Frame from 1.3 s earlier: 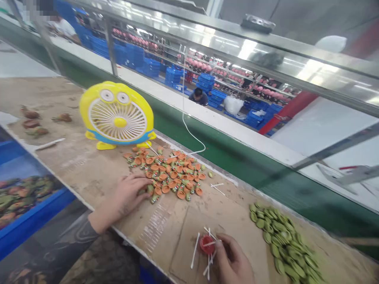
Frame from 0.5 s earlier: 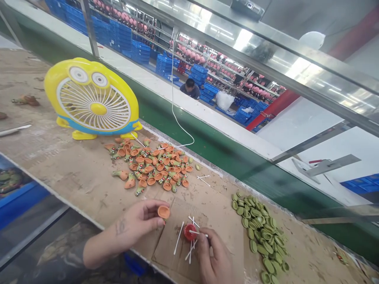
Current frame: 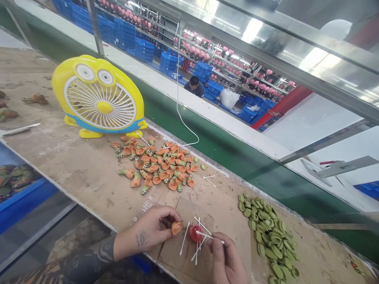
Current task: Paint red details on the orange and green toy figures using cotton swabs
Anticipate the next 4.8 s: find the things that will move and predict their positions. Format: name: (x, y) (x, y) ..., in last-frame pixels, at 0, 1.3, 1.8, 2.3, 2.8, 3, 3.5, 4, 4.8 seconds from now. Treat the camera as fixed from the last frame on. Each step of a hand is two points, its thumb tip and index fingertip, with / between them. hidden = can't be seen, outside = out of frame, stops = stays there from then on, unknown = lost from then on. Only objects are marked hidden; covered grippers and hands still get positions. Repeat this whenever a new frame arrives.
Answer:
white cotton swab: (210, 237) (204, 233) (192, 231) (208, 233) (209, 236) (207, 236) (190, 232) (207, 234) (206, 230)
left hand: (177, 232)/(180, 227) (173, 233)/(182, 226) (174, 234)/(182, 226) (170, 231)/(184, 219) (172, 229)/(182, 218) (170, 234)/(179, 220) (171, 239)/(180, 227) (178, 237)/(180, 221) (177, 232)/(176, 222)
right hand: (215, 238)/(210, 238) (208, 232)/(203, 234) (199, 233)/(193, 231) (213, 233)/(207, 234) (214, 235)/(209, 237) (214, 237)/(208, 238) (198, 231)/(190, 232) (212, 232)/(207, 234) (215, 227)/(208, 231)

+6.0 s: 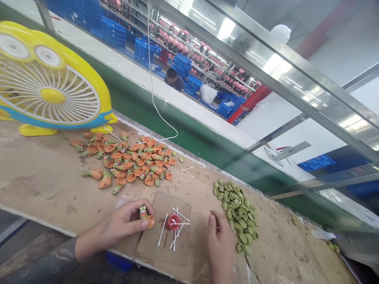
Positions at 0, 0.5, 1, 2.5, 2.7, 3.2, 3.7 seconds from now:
orange and green toy figure: (147, 218) (147, 217) (147, 216) (146, 223) (144, 224) (143, 227) (142, 228)
green oval toy base: hidden (231, 222) (210, 226) (159, 227) (155, 225) stops
left hand: (150, 221)/(152, 218) (151, 221)/(152, 217) (151, 224)/(154, 215) (146, 237)/(153, 217) (146, 239)/(153, 217) (146, 248)/(152, 223) (146, 246)/(150, 223)
right hand: (212, 216)/(210, 212) (229, 224)/(227, 222) (210, 227)/(211, 222) (157, 234)/(160, 221) (154, 232)/(154, 221) (157, 232)/(151, 223) (161, 233)/(150, 224)

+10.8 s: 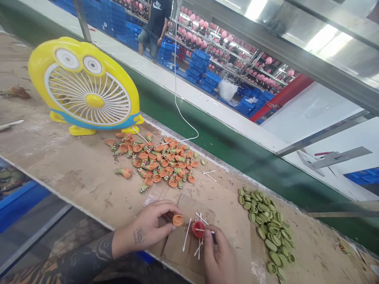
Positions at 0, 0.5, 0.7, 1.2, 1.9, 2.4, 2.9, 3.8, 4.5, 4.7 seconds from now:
orange and green toy figure: (177, 219) (176, 221) (177, 221) (177, 217) (173, 219) (173, 220) (172, 218) (173, 221) (173, 226) (174, 225)
white cotton swab: (205, 231) (194, 229) (192, 229) (207, 232) (206, 233) (191, 228) (202, 227) (206, 236) (191, 232) (191, 234)
left hand: (173, 226)/(181, 220) (174, 226)/(181, 219) (174, 227)/(182, 220) (170, 221)/(182, 212) (173, 227)/(181, 214) (173, 232)/(179, 219) (174, 230)/(178, 215) (174, 230)/(177, 219) (175, 230)/(178, 225) (175, 224)/(178, 224)
right hand: (208, 229)/(201, 231) (200, 233)/(194, 230) (197, 231)/(191, 228) (210, 233)/(204, 232) (214, 235)/(206, 235) (196, 230)/(189, 229) (208, 230)/(201, 227) (214, 240)/(206, 237) (198, 236)/(191, 233) (196, 239)/(188, 237)

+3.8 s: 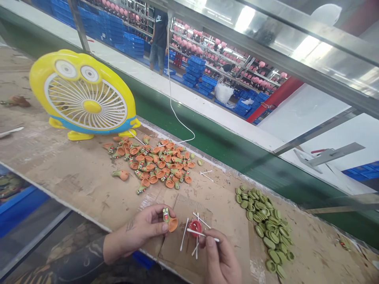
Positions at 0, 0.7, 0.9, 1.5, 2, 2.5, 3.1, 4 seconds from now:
white cotton swab: (203, 235) (188, 232) (187, 233) (202, 230) (232, 224) (228, 227) (210, 232) (203, 230)
left hand: (170, 229)/(174, 219) (171, 228)/(175, 225) (171, 223)/(175, 224) (173, 222)/(175, 220) (172, 220)/(173, 218) (173, 221)/(177, 218) stops
right hand: (209, 236)/(202, 235) (194, 234)/(187, 232) (192, 236)/(184, 235) (206, 233)/(200, 228) (261, 247)/(253, 243) (235, 228)/(229, 227) (222, 236)/(215, 236) (253, 260)/(246, 252)

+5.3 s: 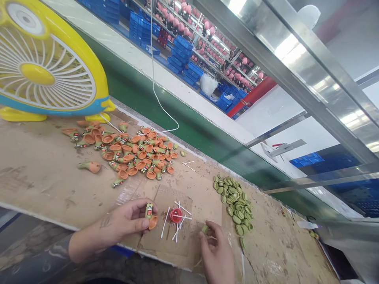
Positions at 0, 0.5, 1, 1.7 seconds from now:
orange and green toy figure: (151, 217) (146, 223) (144, 230) (130, 235)
green oval toy base: (205, 230) (158, 225) (154, 230) hidden
left hand: (152, 222)/(157, 215) (145, 239)/(152, 217) (142, 252)/(146, 225) (135, 249)/(145, 232)
right hand: (202, 232)/(203, 225) (157, 232)/(160, 220) (156, 234)/(154, 226) (138, 254)/(136, 235)

